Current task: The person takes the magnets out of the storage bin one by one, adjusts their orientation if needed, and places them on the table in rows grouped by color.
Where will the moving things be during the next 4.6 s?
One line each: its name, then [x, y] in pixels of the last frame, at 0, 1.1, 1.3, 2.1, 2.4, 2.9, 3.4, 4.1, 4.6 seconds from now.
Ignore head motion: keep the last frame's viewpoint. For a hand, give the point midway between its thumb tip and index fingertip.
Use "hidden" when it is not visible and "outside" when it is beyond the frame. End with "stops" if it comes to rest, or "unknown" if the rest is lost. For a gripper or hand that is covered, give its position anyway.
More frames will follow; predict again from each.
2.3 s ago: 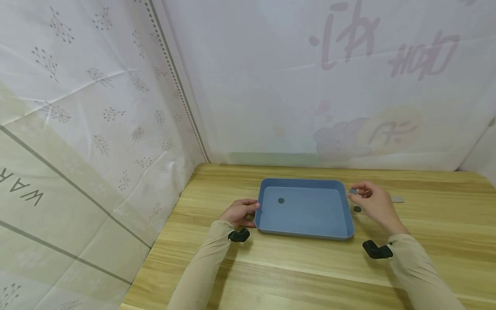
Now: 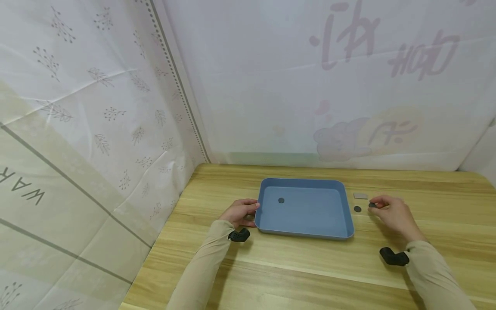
right hand: [365, 207] [364, 210] [363, 210] [364, 211] [364, 210] [364, 210] [364, 210] [360, 200] [343, 192]

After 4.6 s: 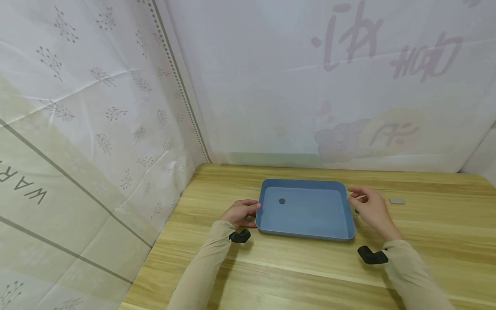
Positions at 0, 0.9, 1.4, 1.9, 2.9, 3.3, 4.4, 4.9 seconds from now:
right hand: [344, 193] [298, 208] [285, 207] [278, 205] [275, 205] [275, 207] stops

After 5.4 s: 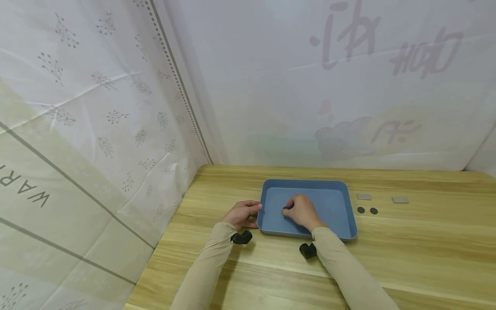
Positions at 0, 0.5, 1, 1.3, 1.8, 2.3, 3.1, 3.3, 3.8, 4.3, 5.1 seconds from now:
dark round magnet: [285, 208] [287, 204] [289, 202] [291, 201] [293, 201] [298, 200] [309, 198] [311, 197] [318, 195] [326, 194] [343, 192]
right hand: [279, 211] [280, 207] [281, 205] [283, 203] [287, 202] [291, 201] [302, 199] [304, 199] [311, 197] [319, 197] [337, 194]

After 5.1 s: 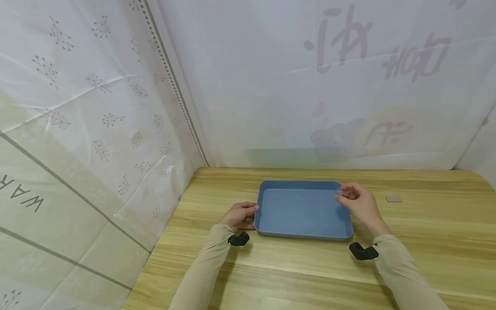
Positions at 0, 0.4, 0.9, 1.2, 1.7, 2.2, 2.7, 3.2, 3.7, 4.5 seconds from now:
dark round magnet: [339, 192] [346, 193] [355, 193] [360, 194] [370, 194] [383, 195] [389, 196] [395, 202] [398, 208] [398, 212]
right hand: [333, 194] [339, 193] [349, 194] [355, 194] [366, 194] [379, 195] [386, 197] [391, 202] [393, 208] [393, 213]

